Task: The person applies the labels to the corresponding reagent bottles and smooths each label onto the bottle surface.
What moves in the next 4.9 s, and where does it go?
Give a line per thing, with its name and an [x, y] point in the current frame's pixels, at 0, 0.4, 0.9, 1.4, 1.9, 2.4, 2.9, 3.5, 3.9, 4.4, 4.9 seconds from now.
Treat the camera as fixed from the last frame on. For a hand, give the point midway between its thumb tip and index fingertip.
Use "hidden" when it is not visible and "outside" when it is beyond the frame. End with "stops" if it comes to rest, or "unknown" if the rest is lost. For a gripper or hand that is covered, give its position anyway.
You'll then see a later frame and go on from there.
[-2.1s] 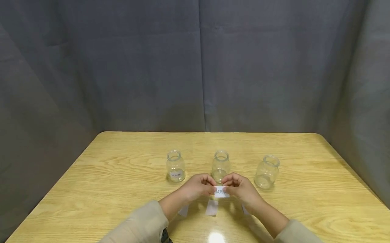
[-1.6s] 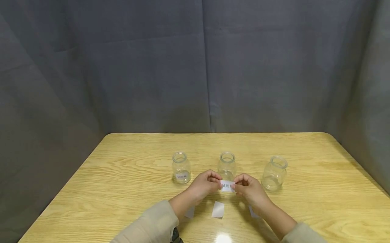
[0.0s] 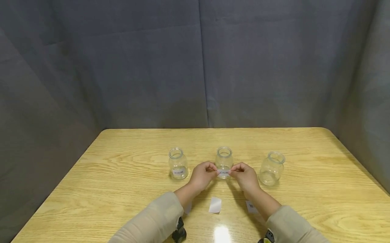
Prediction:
left hand: [218, 169] [217, 169] [218, 165] [217, 166] [215, 171] [217, 175] [227, 184] [237, 193] [243, 196] [244, 197] [246, 195]
right hand: [228, 169] [229, 164] [228, 166] [228, 166] [231, 166] [238, 171] [243, 182] [254, 190] [255, 199] stops

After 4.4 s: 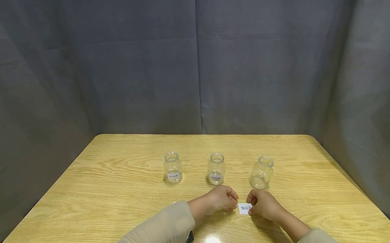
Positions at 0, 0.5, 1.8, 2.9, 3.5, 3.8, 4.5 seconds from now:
white printed label: [246, 209] [246, 208] [245, 193] [245, 196] [242, 195] [242, 195] [241, 191]
left hand: [236, 199] [238, 197] [236, 185] [236, 187] [233, 187] stops
right hand: [246, 204] [246, 203] [243, 188] [243, 189] [241, 189] [240, 189] [239, 184]

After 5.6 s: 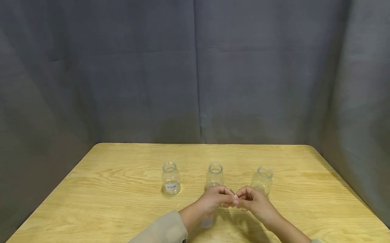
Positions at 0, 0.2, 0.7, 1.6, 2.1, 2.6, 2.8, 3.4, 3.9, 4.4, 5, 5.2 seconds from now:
white printed label: [235, 197] [236, 202] [237, 203] [241, 199] [246, 201] [253, 206] [250, 207] [250, 210] [253, 205] [257, 202] [260, 199] [262, 200]
white label backing paper: hidden hidden [234, 204] [235, 200] [237, 205] [237, 206] [237, 211] [240, 227] stops
left hand: [235, 195] [233, 196] [232, 195] [232, 195] [231, 198] [233, 205] [232, 208] [238, 204] [244, 201] [249, 199] [250, 194] [252, 194]
right hand: [233, 193] [233, 194] [235, 196] [241, 192] [248, 191] [251, 195] [251, 198] [251, 201] [254, 197] [259, 196] [261, 195] [262, 194]

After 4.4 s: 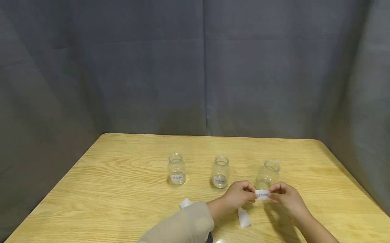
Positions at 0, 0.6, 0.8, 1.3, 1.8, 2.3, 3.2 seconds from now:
white printed label: [263, 195] [265, 192] [267, 193] [270, 189] [269, 187] stops
left hand: [254, 191] [256, 187] [257, 187] [262, 185] [260, 182] [258, 182] [257, 178]
right hand: [264, 189] [267, 188] [267, 187] [270, 184] [269, 183] [271, 182] [267, 179]

